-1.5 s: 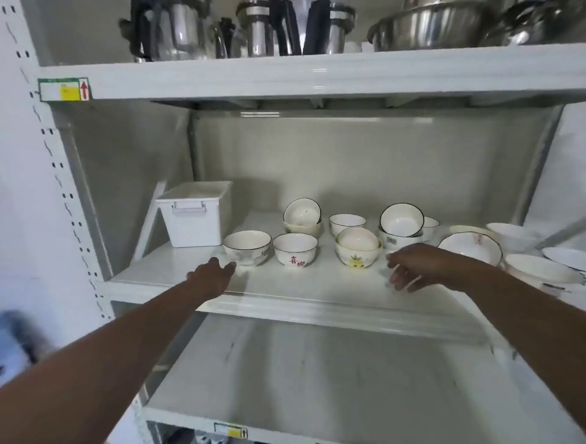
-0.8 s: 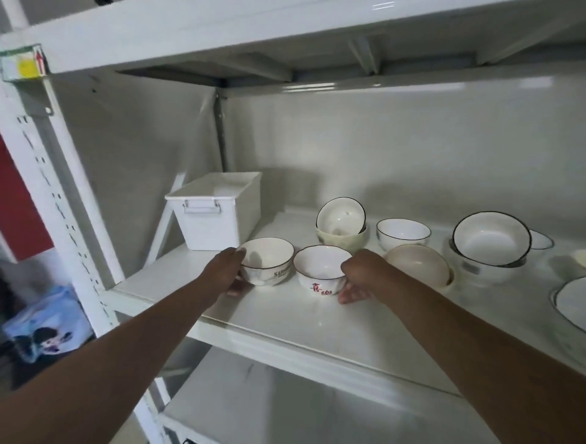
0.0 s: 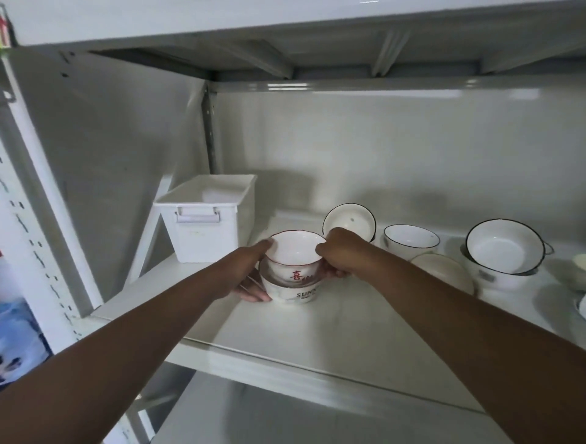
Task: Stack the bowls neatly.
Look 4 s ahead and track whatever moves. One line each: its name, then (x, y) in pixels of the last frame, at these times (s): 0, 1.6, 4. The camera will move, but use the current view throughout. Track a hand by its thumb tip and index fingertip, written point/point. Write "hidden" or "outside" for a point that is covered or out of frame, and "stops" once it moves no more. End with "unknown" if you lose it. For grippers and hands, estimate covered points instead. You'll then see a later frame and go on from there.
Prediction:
white bowl with red characters: (295, 255) (315, 264) (315, 264)
black-rimmed white bowl: (548, 251) (548, 251) (411, 230)
left hand: (270, 238)/(273, 270) (375, 213)/(370, 230) unknown
right hand: (328, 254)/(324, 262) (517, 206)/(509, 217) (430, 227)/(434, 221)

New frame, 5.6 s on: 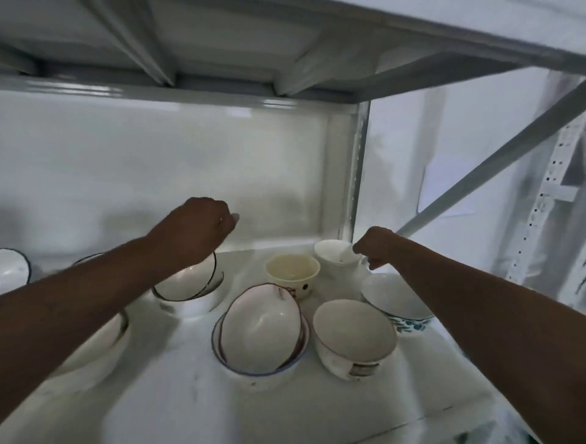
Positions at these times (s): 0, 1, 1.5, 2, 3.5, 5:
pale yellow bowl with black dots: (292, 274) (308, 255) (316, 246) (323, 260) (313, 259) (313, 259)
pink-rimmed bowl: (354, 337) (354, 337) (354, 337) (354, 337) (351, 338) (389, 306)
green leaf-pattern bowl: (397, 303) (397, 303) (397, 303) (397, 303) (393, 305) (385, 338)
right hand: (360, 253)/(362, 251) (361, 264)/(360, 270) (348, 231)/(347, 254) (348, 263)/(351, 268) (412, 283)/(406, 281) (401, 287)/(390, 289)

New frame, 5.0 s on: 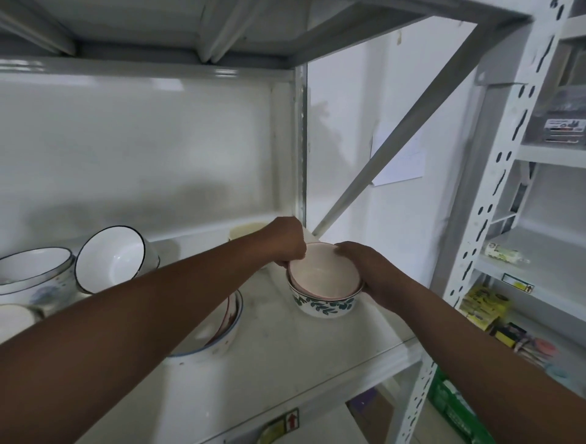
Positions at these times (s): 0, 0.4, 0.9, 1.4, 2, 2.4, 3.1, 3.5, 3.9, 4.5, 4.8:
pink-rimmed bowl: (324, 272) (322, 272) (310, 270) (324, 261) stops
green leaf-pattern bowl: (325, 303) (324, 303) (312, 303) (310, 295) stops
bowl with scalloped red rim: (209, 325) (209, 325) (209, 325) (209, 325) (190, 306) (191, 314) (186, 314) stops
white bowl with dark rim: (112, 259) (112, 259) (112, 259) (112, 259) (112, 259) (112, 259) (117, 257) (119, 264) (117, 269) stops
left hand: (299, 253)/(296, 252) (305, 262)/(294, 259) (293, 262)/(280, 262) (191, 236)/(188, 238) (163, 323)/(162, 330) (154, 311)/(142, 333) (85, 280)/(68, 285) (84, 274)/(87, 280) (52, 276)/(30, 295) outside outside
right hand: (336, 253)/(328, 256) (348, 275)/(324, 259) (335, 275)/(313, 259) (274, 224)/(274, 221) (219, 277)/(214, 283) (215, 294)/(215, 287) (149, 247)/(145, 246) (159, 263)/(155, 258) (107, 236)/(129, 230) outside/(3, 293) outside

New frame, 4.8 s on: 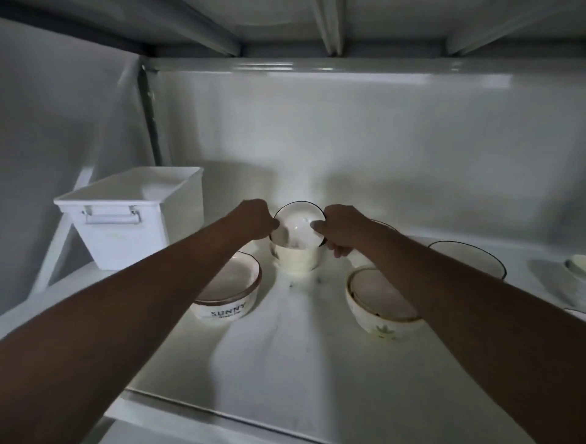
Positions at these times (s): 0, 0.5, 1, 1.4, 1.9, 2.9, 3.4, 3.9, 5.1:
left hand: (276, 221)/(264, 216) (272, 235)/(272, 241) (272, 232)/(272, 243) (283, 213)/(281, 206) (523, 247)/(504, 226) outside/(584, 348) outside/(577, 352) outside/(567, 340) outside
right hand: (316, 223)/(326, 233) (327, 231)/(326, 233) (327, 237)/(326, 241) (353, 211)/(359, 226) outside outside outside outside outside

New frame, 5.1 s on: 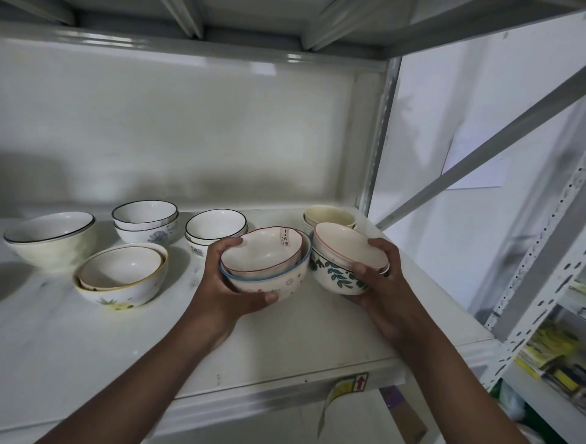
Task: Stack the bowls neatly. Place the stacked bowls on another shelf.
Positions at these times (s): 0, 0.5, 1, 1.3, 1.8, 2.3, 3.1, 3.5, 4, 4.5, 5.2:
pink-rimmed bowl: (350, 246) (351, 244) (354, 245) (360, 245) (391, 241) (435, 255) outside outside hidden outside outside
green leaf-pattern bowl: (342, 276) (342, 275) (345, 276) (352, 276) (379, 273) (417, 289) outside outside hidden outside outside
bowl with scalloped red rim: (263, 252) (258, 249) (258, 249) (263, 248) (284, 238) (312, 238) (548, 278) outside outside outside outside
blue-rimmed dotted bowl: (269, 283) (263, 280) (263, 281) (269, 279) (288, 269) (315, 271) (581, 342) outside outside outside outside
left hand: (275, 307)/(249, 242) (273, 302)/(243, 240) (272, 303)/(244, 239) (278, 301)/(249, 240) (301, 294)/(271, 233) (320, 298)/(297, 230) (585, 392)/(485, 253) outside outside outside outside
right hand: (353, 271)/(360, 240) (352, 272)/(364, 232) (371, 276)/(368, 235) (380, 274)/(375, 231) (412, 275)/(410, 231) (434, 302)/(459, 244) outside unknown

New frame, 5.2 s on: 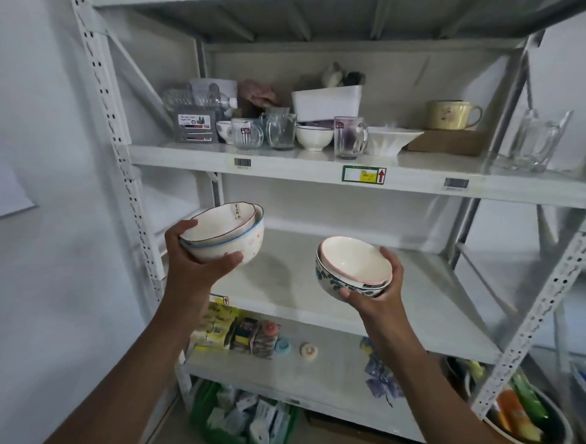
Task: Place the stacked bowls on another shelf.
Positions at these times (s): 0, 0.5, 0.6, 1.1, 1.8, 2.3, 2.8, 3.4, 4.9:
pink-rimmed bowl: (355, 261) (323, 224) (316, 220) (300, 216) (296, 240) (295, 239) (300, 248) (300, 249) hidden
green leaf-pattern bowl: (344, 286) (317, 239) (310, 234) (295, 226) (296, 248) (295, 247) (298, 259) (299, 260) hidden
bowl with scalloped red rim: (219, 224) (237, 203) (236, 202) (249, 204) (264, 240) (263, 248) (265, 249) (264, 247) hidden
blue-rimmed dotted bowl: (228, 247) (242, 218) (241, 215) (251, 214) (266, 249) (266, 257) (266, 260) (264, 258) hidden
left hand: (240, 258)/(198, 220) (251, 230)/(223, 203) (250, 227)/(224, 202) (259, 223)/(241, 205) (275, 254)/(258, 241) (274, 262)/(258, 251) (272, 265)/(255, 248) (255, 239)/(244, 230) outside
right hand: (336, 295)/(376, 247) (311, 250)/(340, 219) (304, 245)/(333, 217) (290, 234)/(316, 217) (290, 257)/(304, 239) (292, 259)/(303, 239) (295, 271)/(310, 251) (308, 239)/(315, 233) (51, 336)/(35, 334)

